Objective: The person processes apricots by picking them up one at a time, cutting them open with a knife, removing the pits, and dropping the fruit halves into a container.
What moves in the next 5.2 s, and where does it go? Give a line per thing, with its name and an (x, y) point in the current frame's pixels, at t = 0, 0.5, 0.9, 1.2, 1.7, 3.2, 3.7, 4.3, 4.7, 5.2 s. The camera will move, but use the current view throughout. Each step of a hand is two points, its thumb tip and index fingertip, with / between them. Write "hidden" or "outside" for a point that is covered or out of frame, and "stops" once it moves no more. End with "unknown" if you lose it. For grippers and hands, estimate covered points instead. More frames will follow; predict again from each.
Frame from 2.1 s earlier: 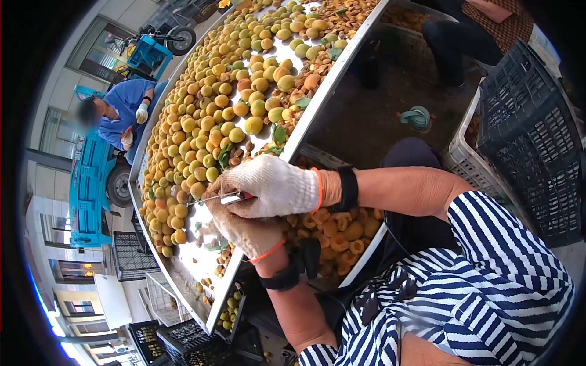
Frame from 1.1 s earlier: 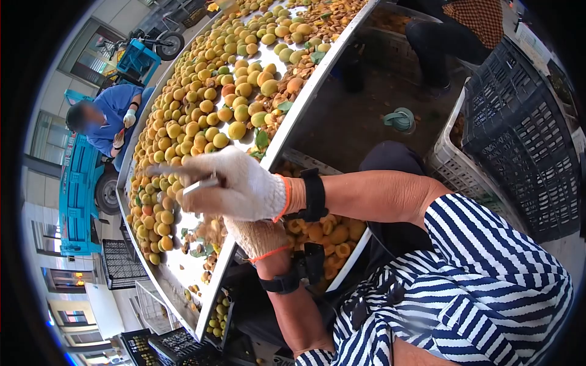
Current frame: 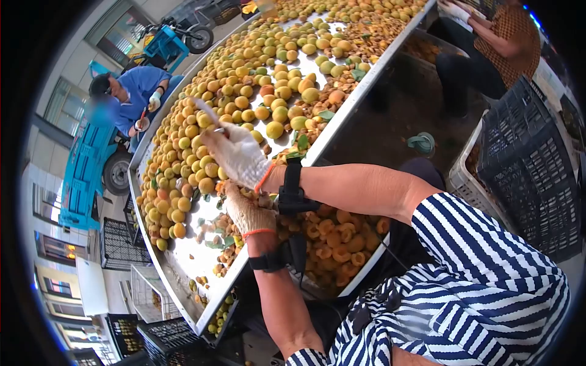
curved knife with red handle: (214, 121) (185, 149) (184, 201) (196, 201) (220, 165) (345, 86) (266, 186) (212, 242) (205, 253) (200, 245)
yellow-green apricot: hidden hidden hidden hidden hidden (279, 122) (207, 188) (185, 237) (185, 246) (189, 250)
left hand: (230, 179)/(243, 181) (207, 198)/(220, 191) (189, 201)/(200, 183) (193, 194)/(205, 180) (212, 180)/(199, 170) (281, 127)/(275, 120) (212, 204)/(200, 168) (197, 250)/(171, 217) (197, 257)/(169, 224) (199, 264)/(174, 229)
right hand: (203, 133)/(202, 137) (179, 158)/(184, 165) (194, 212)/(194, 202) (209, 211)/(207, 201) (224, 189)/(229, 177) (346, 90)/(338, 104) (280, 202)/(280, 196) (231, 258)/(230, 241) (225, 262)/(224, 245) (222, 253)/(225, 232)

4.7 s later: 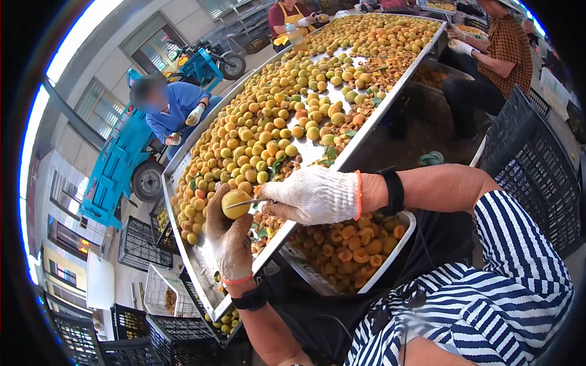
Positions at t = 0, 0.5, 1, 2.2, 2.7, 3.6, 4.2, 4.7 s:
curved knife with red handle: (257, 200) (253, 197) (264, 193) hidden (253, 192) (246, 178) (235, 123) (189, 173)
yellow-green apricot: (235, 204) (236, 211) (241, 207) (242, 189) (241, 191) (239, 198) (245, 214) (252, 224)
left hand: (244, 214)/(225, 186) (244, 222)/(227, 192) (248, 219)/(236, 190) (225, 187)/(234, 176) (237, 193)/(225, 181) (229, 200)/(237, 186) (219, 209)/(242, 195) (230, 206)/(232, 195)
right hand: (273, 208)/(273, 198) (270, 202)/(275, 189) (275, 202)/(281, 194) (264, 196)/(263, 185) (259, 205)/(249, 190) (252, 186)/(255, 196) (224, 145)/(225, 152) (188, 190)/(189, 183)

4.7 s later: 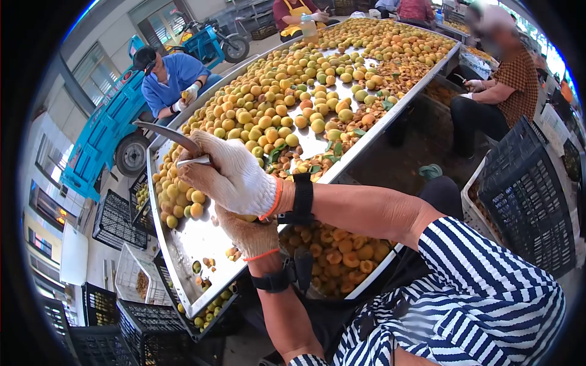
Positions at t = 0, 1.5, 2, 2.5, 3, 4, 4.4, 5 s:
curved knife with red handle: (189, 145) (217, 158) (243, 176) (296, 132) (383, 125) (400, 119) (389, 123) (382, 125)
yellow-green apricot: (247, 216) hidden (251, 190) (249, 178) hidden hidden hidden hidden
left hand: (226, 193)/(228, 180) (233, 186)/(249, 181) (239, 182)/(254, 170) (250, 166)/(247, 160) (251, 104)/(249, 105) (277, 118)/(273, 111) (275, 131)/(269, 126) (273, 129)/(273, 133)
right hand: (184, 166)/(186, 158) (218, 166)/(220, 167) (255, 196)/(257, 183) (293, 150)/(291, 152) (375, 136)/(378, 140) (394, 129)/(392, 130) (384, 132)/(382, 135) (377, 132)/(373, 138)

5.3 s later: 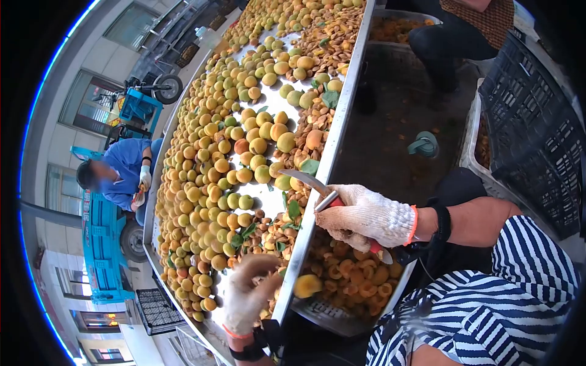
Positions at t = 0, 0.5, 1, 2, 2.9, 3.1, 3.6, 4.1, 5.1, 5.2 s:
curved knife with red handle: (323, 190) (347, 162) (346, 163) (366, 145) (298, 237) (274, 292) (271, 303) (273, 300) (271, 291) (273, 290)
golden apricot: hidden hidden hidden hidden (244, 261) (252, 296) (255, 303) (255, 307) (258, 290) (261, 289)
left hand: (272, 276)/(269, 262) (215, 154)/(207, 157) (236, 163)/(225, 157) (270, 139)/(263, 143) (217, 254)/(234, 239) (222, 290)/(234, 269) (229, 299)/(217, 276) (215, 309)/(210, 275) (227, 290)/(232, 268) (233, 290)/(237, 267)
right hand: (320, 216)/(320, 218) (341, 187)/(343, 186) (339, 186)/(339, 187) (365, 165)/(360, 170) (306, 251)/(306, 251) (287, 301)/(287, 289) (288, 312)/(278, 295) (289, 308)/(291, 295) (285, 302)/(283, 288) (286, 301)/(283, 287)

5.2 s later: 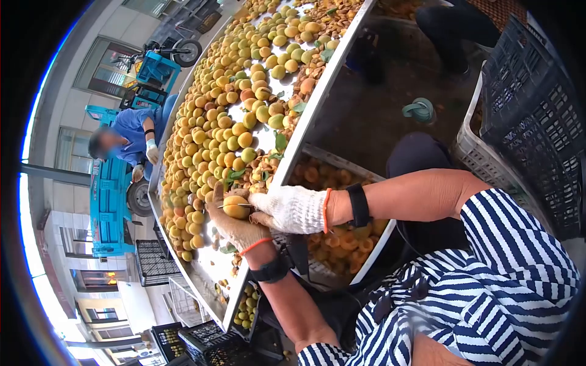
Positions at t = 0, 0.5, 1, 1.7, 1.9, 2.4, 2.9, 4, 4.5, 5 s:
curved knife with red handle: (245, 205) (234, 203) (248, 207) (251, 216) (248, 214) (242, 202) (241, 203) (234, 172) (250, 155) (257, 163)
golden apricot: (236, 207) (239, 205) (242, 209) (247, 217) (242, 216) (240, 200) (233, 205) (247, 206) (251, 188) (259, 193)
left hand: (210, 201)/(219, 183) (207, 208)/(226, 185) (218, 202)/(234, 190) (234, 214)/(235, 199) (230, 215)/(230, 195) (227, 201)/(235, 191) (222, 210)/(233, 196) (238, 201)/(234, 187) (239, 221)/(244, 199) (270, 202)/(260, 199)
right hand: (254, 217)/(256, 206) (256, 213)/(258, 202) (259, 218)/(258, 206) (258, 225)/(264, 217) (251, 224)/(256, 216) (251, 213)/(251, 199) (244, 215)/(241, 202) (238, 196)/(242, 178) (245, 165)/(254, 176) (254, 179)/(260, 183)

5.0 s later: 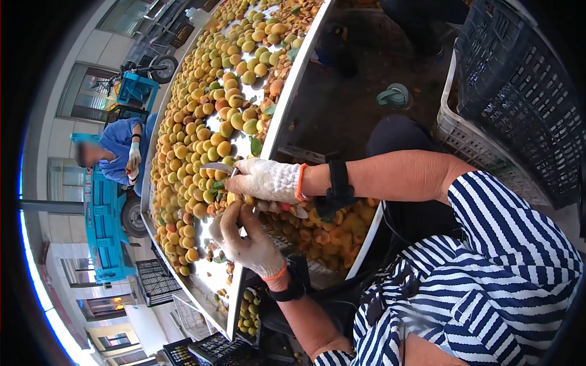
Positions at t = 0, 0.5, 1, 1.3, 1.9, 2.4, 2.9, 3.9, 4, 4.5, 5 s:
curved knife with red handle: (230, 170) (222, 174) (219, 176) (224, 181) (228, 182) (229, 194) (240, 127) (233, 151) (228, 164) (227, 193) (232, 189)
golden apricot: (235, 199) (230, 201) (239, 211) (238, 212) (250, 216) (259, 219) hidden hidden hidden hidden hidden
green apricot: hidden hidden hidden hidden hidden hidden hidden (190, 186) (187, 194) (197, 212) (203, 206)
left hand: (247, 207)/(237, 204) (225, 203)/(229, 196) (216, 213)/(234, 199) (223, 214)/(243, 209) (252, 203)/(238, 198) (209, 233)/(209, 223) (197, 227)/(193, 224) (192, 192)/(186, 180) (189, 203)/(183, 186) (202, 226)/(182, 198) (200, 220)/(193, 190)
right hand: (228, 186)/(236, 189) (224, 188)/(232, 188) (224, 192)/(227, 185) (229, 197)/(227, 190) (238, 196)/(244, 184) (237, 211)/(248, 194) (237, 149)/(253, 138) (237, 160)/(244, 163) (234, 172)/(241, 173) (242, 202)/(245, 195) (244, 200)/(251, 191)

